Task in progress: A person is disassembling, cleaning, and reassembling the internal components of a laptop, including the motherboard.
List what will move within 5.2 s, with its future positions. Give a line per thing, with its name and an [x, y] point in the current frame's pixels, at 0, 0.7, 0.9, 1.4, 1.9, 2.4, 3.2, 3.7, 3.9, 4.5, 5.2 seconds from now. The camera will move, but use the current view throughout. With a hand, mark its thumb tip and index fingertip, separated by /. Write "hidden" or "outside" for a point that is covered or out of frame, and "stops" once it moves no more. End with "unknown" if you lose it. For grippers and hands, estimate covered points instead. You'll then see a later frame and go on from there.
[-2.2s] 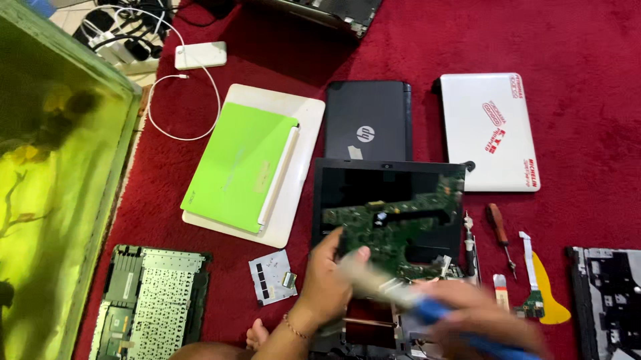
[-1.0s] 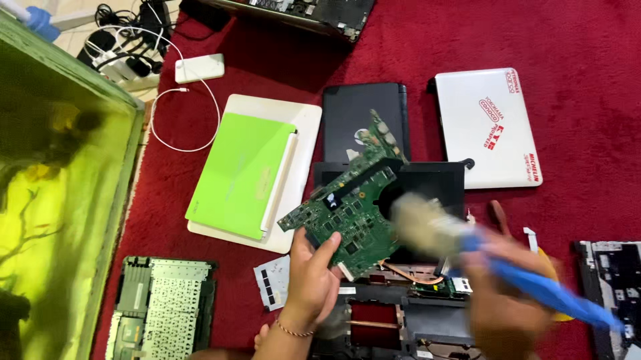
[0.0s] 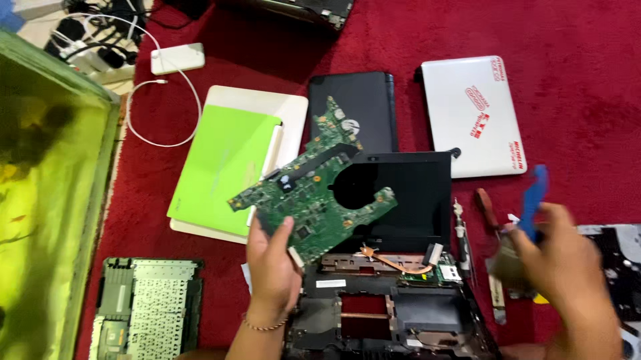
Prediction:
green laptop motherboard: [312, 200] [336, 218] [332, 219] [327, 213] [364, 234] [369, 250] [374, 257] [375, 258] [377, 259] stops
blue-handled paintbrush: [525, 230] [470, 238] stops
copper heat pipe with heatsink: [401, 267] [391, 263] [383, 268] [426, 225] hidden hidden [365, 236] [369, 237] [376, 238] [371, 238] [377, 234]
left hand: [290, 220]/[278, 198] [303, 223]/[285, 205] [302, 221]/[298, 207] [291, 218]/[269, 206] [336, 233]/[323, 222] [342, 243]/[334, 242] [351, 245]/[331, 264] [356, 244]/[336, 264] [362, 242]/[334, 266] [359, 240]/[327, 269] [362, 243]/[335, 274]
right hand: [508, 228]/[535, 215] [403, 276]/[402, 266] [405, 274]/[405, 273] [469, 214]/[462, 219] [451, 245]/[452, 236] [421, 249]/[416, 243] [419, 250]/[411, 247] [417, 249]/[408, 248] [417, 250]/[408, 246] [410, 250]/[413, 235] [413, 245]/[417, 232]

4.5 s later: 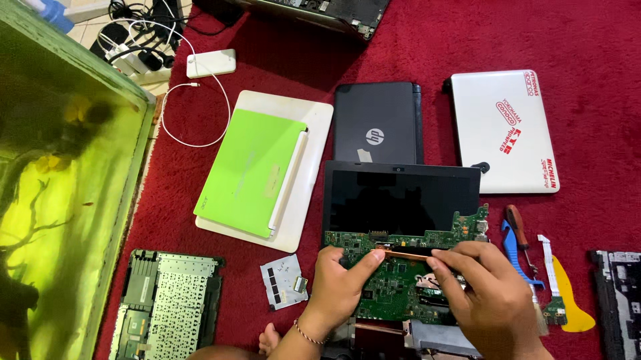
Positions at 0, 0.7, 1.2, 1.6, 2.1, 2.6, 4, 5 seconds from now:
green laptop motherboard: [397, 273] [399, 275] [399, 275] [399, 275] [387, 270] [350, 238] [384, 254] [362, 260]
copper heat pipe with heatsink: [413, 256] [415, 254] [416, 253] [416, 254] [423, 249] [381, 207] [415, 233] [394, 233]
silver and black screwdriver: [485, 247] [485, 247] [485, 247] [485, 247] [485, 247] [485, 247] [492, 237] outside
left hand: [380, 251]/[346, 277] [383, 253]/[354, 283] [384, 254]/[364, 279] [387, 253]/[347, 277] [378, 249]/[358, 268] [322, 223]/[303, 236] [363, 233]/[341, 230] [337, 243]/[321, 234]
right hand: [433, 265]/[437, 250] [437, 260]/[441, 247] [434, 263]/[434, 247] [433, 263]/[435, 248] [467, 258]/[470, 249] [518, 266]/[517, 260] [457, 243]/[478, 252] outside

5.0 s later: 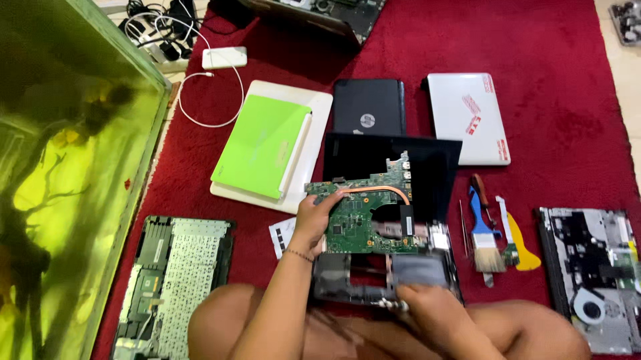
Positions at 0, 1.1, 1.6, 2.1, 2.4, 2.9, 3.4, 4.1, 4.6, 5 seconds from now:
green laptop motherboard: [359, 212] [368, 256] stops
copper heat pipe with heatsink: [385, 188] [389, 239] stops
silver and black screwdriver: [392, 305] [393, 302] [400, 297] [398, 293] [402, 289] [392, 286] [391, 284] [390, 284] [403, 278] [437, 253]
left hand: [340, 192]/[323, 195] [355, 238]/[333, 241] [350, 297]/[335, 305] [318, 295]/[319, 294] [276, 241]/[279, 239] [278, 244]/[283, 240] [292, 246]/[291, 243] [308, 241]/[304, 241] [381, 268]/[377, 267] [377, 268]/[373, 269]
right hand: [395, 311]/[405, 302] [400, 312]/[409, 310] [400, 304]/[408, 304] [394, 298]/[408, 301] [394, 292]/[409, 294] [387, 293]/[403, 302] [386, 292]/[396, 300] [385, 292]/[395, 297] [391, 280]/[399, 287] [432, 262]/[427, 238]

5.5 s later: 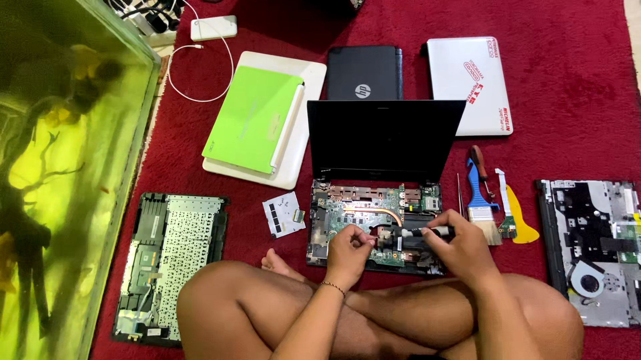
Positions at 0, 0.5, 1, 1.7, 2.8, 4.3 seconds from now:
silver and black screwdriver: [431, 231] [427, 232] [435, 229] [418, 206] [397, 212] hidden
left hand: [372, 244]/[367, 243] [372, 244]/[366, 245] [367, 247]/[369, 241] [367, 247]/[344, 217] [367, 247]/[352, 218] [367, 248]/[354, 223]
right hand: [425, 231]/[429, 223] [425, 235]/[428, 229] [431, 228]/[435, 222] [411, 206]/[417, 199] [394, 214]/[396, 210] [356, 212]/[370, 205]

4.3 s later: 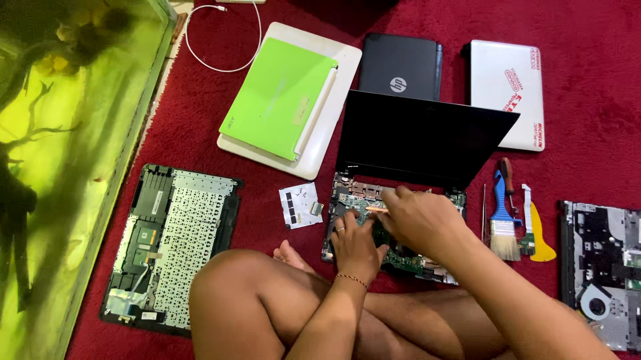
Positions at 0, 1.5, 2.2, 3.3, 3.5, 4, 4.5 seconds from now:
left hand: [384, 250]/[373, 222] [383, 248]/[374, 221] [385, 249]/[368, 210] stops

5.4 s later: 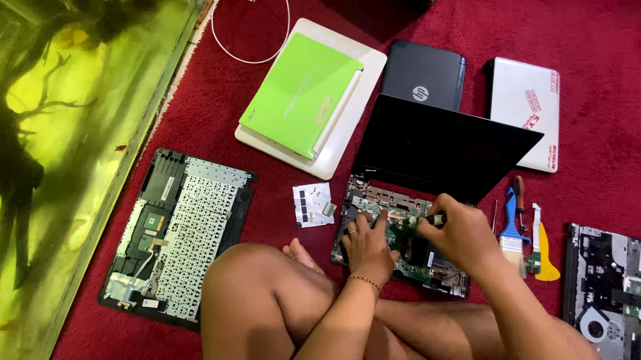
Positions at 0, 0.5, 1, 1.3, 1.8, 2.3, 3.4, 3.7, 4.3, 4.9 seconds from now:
silver and black screwdriver: [433, 220] [426, 219] [409, 223] hidden hidden hidden [413, 219] [369, 203] [357, 200] [475, 239]
left hand: [396, 255]/[383, 213] [396, 255]/[381, 215] [395, 254]/[380, 215] [395, 255]/[381, 215] [394, 255]/[379, 214] [394, 255]/[381, 215] [394, 253]/[380, 216] [393, 248]/[380, 219] [386, 231]/[387, 222] [396, 225]/[405, 220]
right hand: [421, 223]/[431, 216] [416, 223]/[427, 216] [406, 226]/[420, 218] [409, 228]/[420, 217] [410, 222]/[423, 214] [405, 221]/[419, 212] [411, 227]/[417, 213] [366, 213]/[378, 200] [357, 209]/[367, 197] [465, 237]/[475, 242]

